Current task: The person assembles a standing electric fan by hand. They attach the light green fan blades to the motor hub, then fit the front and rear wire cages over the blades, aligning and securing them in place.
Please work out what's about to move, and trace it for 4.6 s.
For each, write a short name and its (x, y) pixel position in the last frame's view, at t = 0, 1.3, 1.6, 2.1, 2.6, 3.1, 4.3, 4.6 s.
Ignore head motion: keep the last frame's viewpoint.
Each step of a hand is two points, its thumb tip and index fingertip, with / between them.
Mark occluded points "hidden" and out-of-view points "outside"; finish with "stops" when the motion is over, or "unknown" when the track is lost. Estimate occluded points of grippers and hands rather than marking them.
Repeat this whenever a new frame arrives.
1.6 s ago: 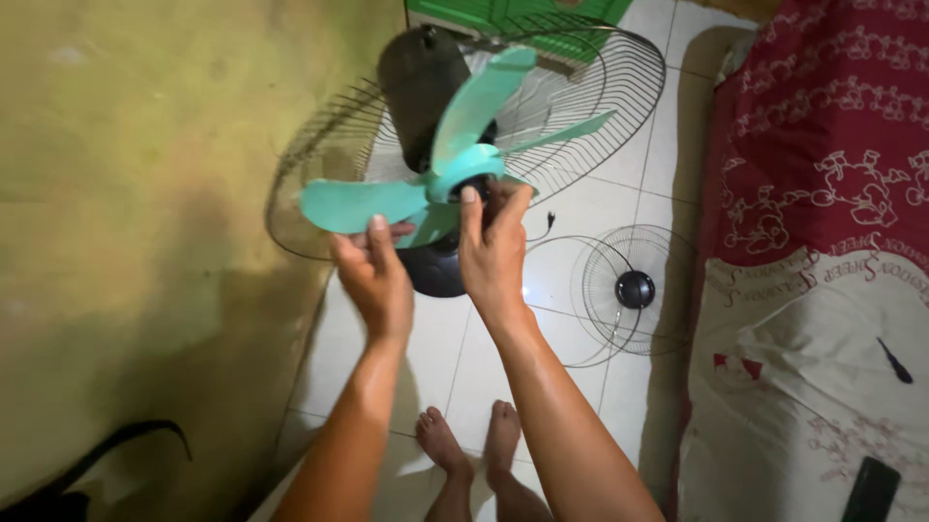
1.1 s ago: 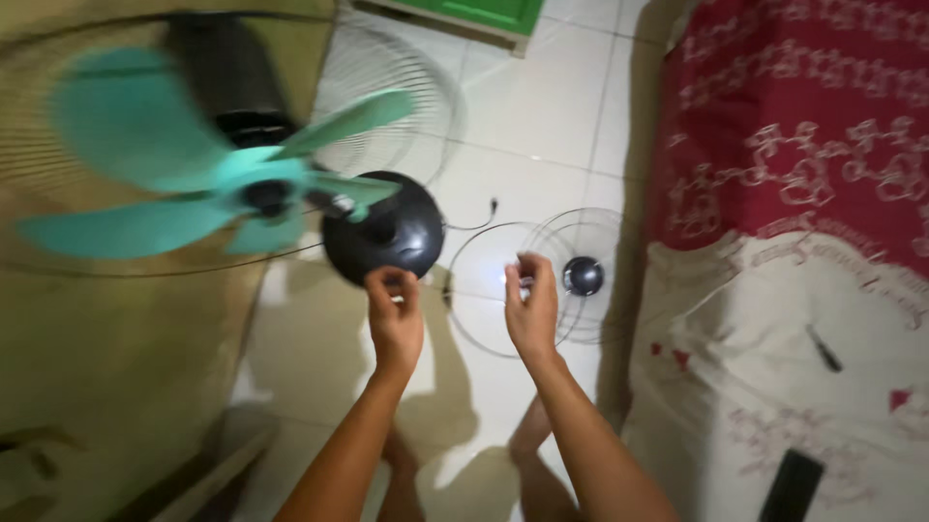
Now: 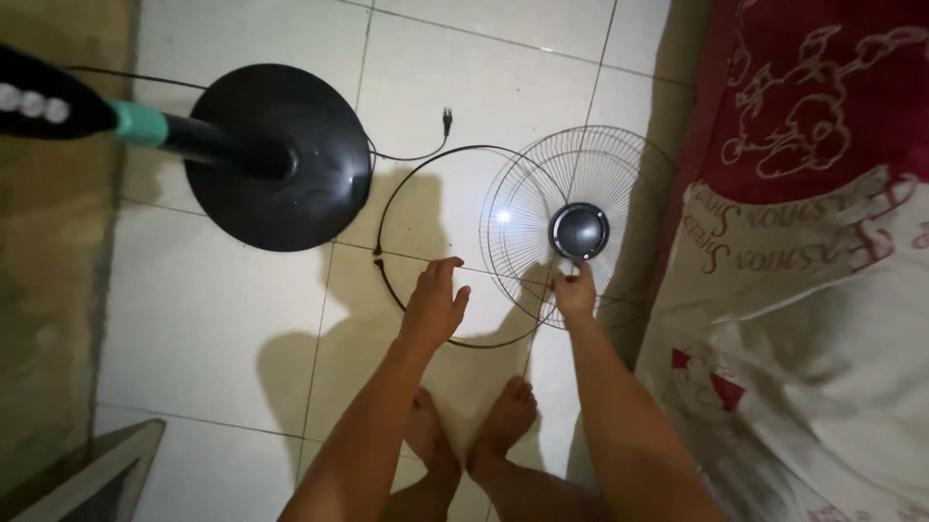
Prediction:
black plastic rim ring: (476, 246) hidden hidden hidden hidden outside outside outside

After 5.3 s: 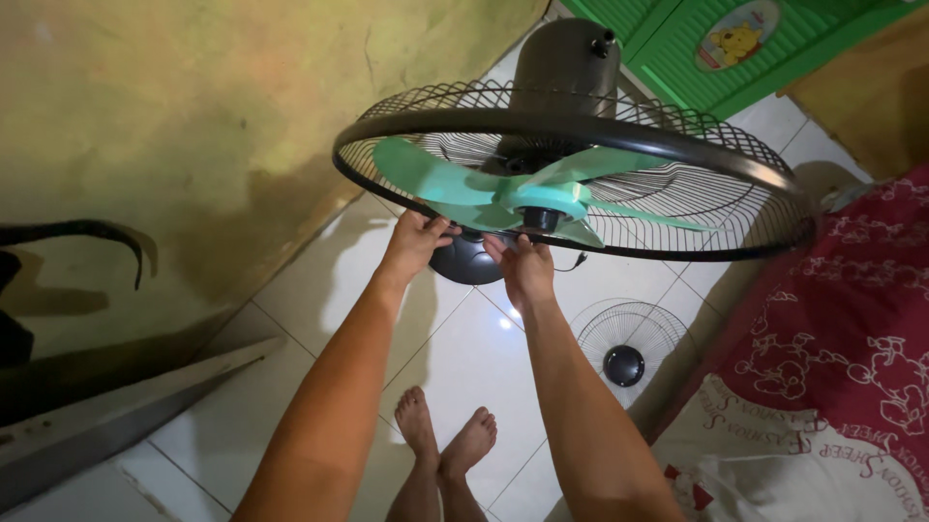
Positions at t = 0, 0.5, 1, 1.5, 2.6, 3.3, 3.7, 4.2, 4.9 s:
black plastic rim ring: (569, 183) (580, 192) (578, 204) (581, 199) (601, 173) (540, 246) stops
front wire fan cage: (626, 364) (626, 364) (626, 364) (626, 364) (626, 364) (626, 364) (626, 364) (603, 390) (623, 401)
left hand: (448, 215)/(452, 209) (457, 227)/(459, 215) (457, 229)/(458, 218) (462, 223)/(459, 215) (465, 226)/(459, 204) (532, 349)/(519, 330) (577, 409)/(567, 388) (551, 396)/(534, 374) (580, 368)/(558, 368)
right hand: (524, 234)/(518, 225) (503, 230)/(494, 228) (500, 232)/(501, 225) (501, 234)/(498, 225) (503, 239)/(501, 226) (606, 409)/(622, 391) (615, 452)/(632, 438) (589, 443)/(623, 427) (667, 486)/(680, 465)

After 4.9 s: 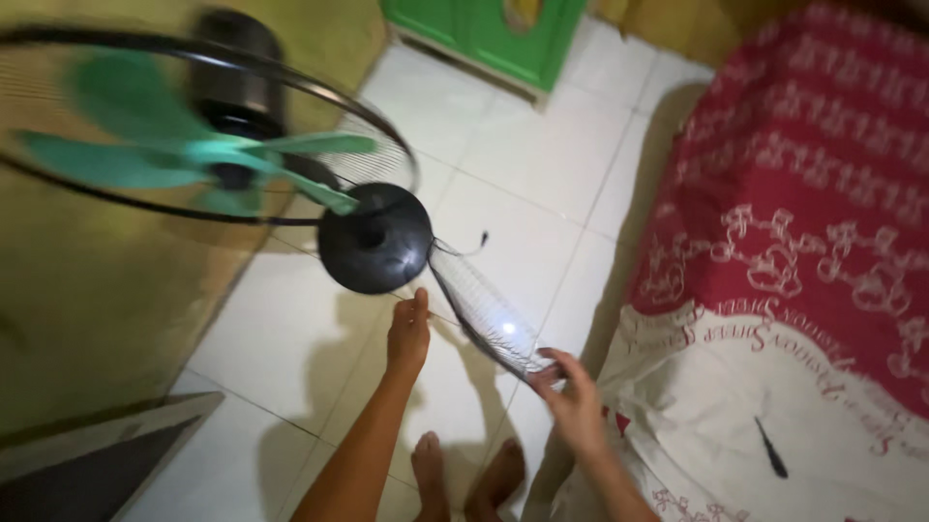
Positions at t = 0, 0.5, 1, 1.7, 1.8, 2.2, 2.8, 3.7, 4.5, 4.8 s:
black plastic rim ring: (189, 128) (189, 128) (189, 128) (189, 128) (189, 128) (185, 100) (192, 105) (209, 111) (234, 103) (225, 102)
front wire fan cage: (486, 316) (367, 323) (289, 267) (282, 158) (280, 154) (278, 140) (282, 139) (289, 141) (307, 138) (300, 137)
left hand: (423, 295)/(420, 308) (199, 360)/(233, 346) (122, 325)/(129, 308) (52, 230)/(56, 209) (43, 227)/(46, 202) (31, 213)/(27, 187) (10, 218)/(24, 179) (14, 215)/(18, 176) (45, 193)/(81, 174) (40, 197)/(77, 177)
right hand: (531, 381)/(540, 354) (471, 385)/(482, 313) (353, 297)/(385, 252) (353, 182)/(407, 135) (354, 177)/(405, 134) (354, 174)/(401, 125) (367, 191)/(408, 134) (387, 186)/(431, 136) (399, 198)/(447, 140) (382, 187)/(434, 139)

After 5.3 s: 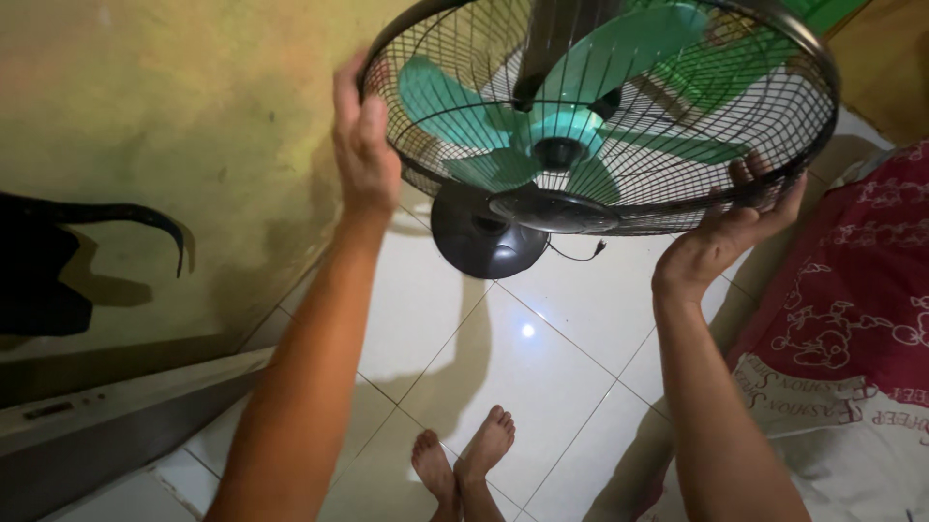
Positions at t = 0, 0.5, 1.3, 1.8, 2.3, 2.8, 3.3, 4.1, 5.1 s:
black plastic rim ring: (599, 93) (608, 97) (604, 106) (607, 111) (607, 104) (620, 111) (620, 113) (637, 111) (645, 120)
front wire fan cage: (585, 133) (605, 135) (608, 133) (611, 136) (609, 131) (621, 136) (620, 138) (630, 137) (636, 145)
left hand: (374, 104)/(376, 48) (582, 151)/outside (564, 146)/outside (572, 144)/outside (575, 114)/outside (562, 157)/outside (578, 160)/outside (594, 157)/outside (616, 169)/(561, 2)
right hand: (752, 218)/(792, 179) (749, 228)/(795, 186) (742, 227)/(785, 191) (747, 221)/(787, 186) (760, 220)/(777, 168) (757, 233)/(812, 181) (754, 228)/(797, 182) (745, 233)/(790, 191) (744, 227)/(792, 189)

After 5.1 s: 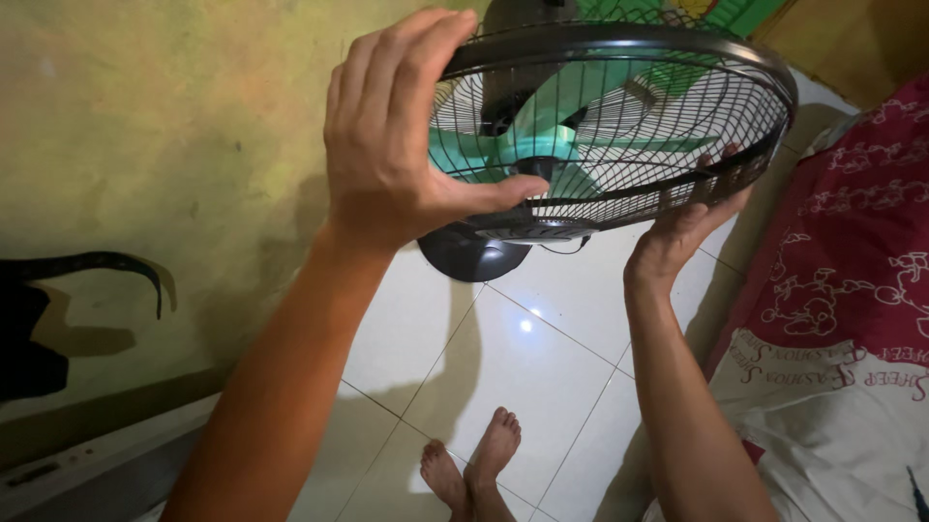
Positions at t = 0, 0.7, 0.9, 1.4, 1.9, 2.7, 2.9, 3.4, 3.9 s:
left hand: (550, 182)/(461, 22) (534, 176)/(450, 30) (529, 175)/(444, 34) (526, 170)/(437, 32) (428, 131)/(436, 78) (461, 190)/(399, 61) (461, 191)/(393, 52) (402, 157)/(427, 107) (388, 117)/(407, 76)
right hand: (699, 215)/(744, 170) (748, 186)/(783, 140) (772, 157)/(842, 68) (610, 195)/(730, 72) (635, 191)/(758, 84) (631, 183)/(759, 83) (632, 185)/(763, 84) (644, 186)/(781, 90) (638, 172)/(771, 79)

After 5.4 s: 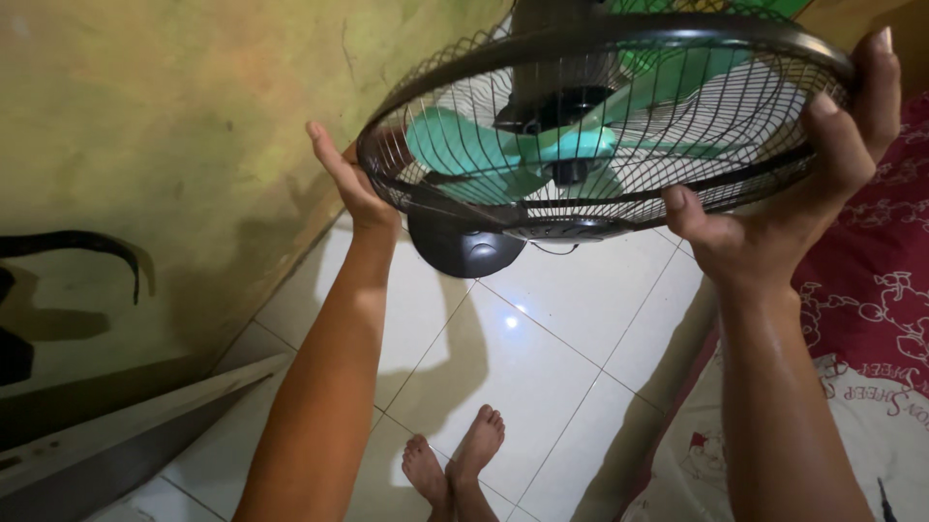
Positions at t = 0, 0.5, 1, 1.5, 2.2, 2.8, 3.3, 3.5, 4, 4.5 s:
black plastic rim ring: (605, 116) (595, 118) (599, 117) (605, 110) (603, 107) (604, 114) (590, 107) (588, 108) (582, 110) (567, 117)
front wire fan cage: (595, 145) (582, 150) (590, 148) (594, 144) (595, 142) (595, 145) (582, 137) (580, 139) (572, 143) (549, 251)
left hand: (309, 140)/(379, 118) (313, 147)/(371, 127) (333, 150)/(394, 129) (341, 152)/(393, 127) (367, 152)/(391, 127) (365, 167)/(398, 138) (325, 140)/(381, 129) (304, 139)/(368, 115) (297, 146)/(343, 110) (318, 204)/(355, 181)
right hand: (663, 186)/(813, 111) (653, 193)/(800, 118) (663, 190)/(811, 117) (673, 183)/(827, 99) (678, 184)/(830, 104) (681, 177)/(829, 99) (657, 183)/(812, 104) (655, 189)/(805, 113) (649, 195)/(797, 118) (637, 287)/(758, 250)

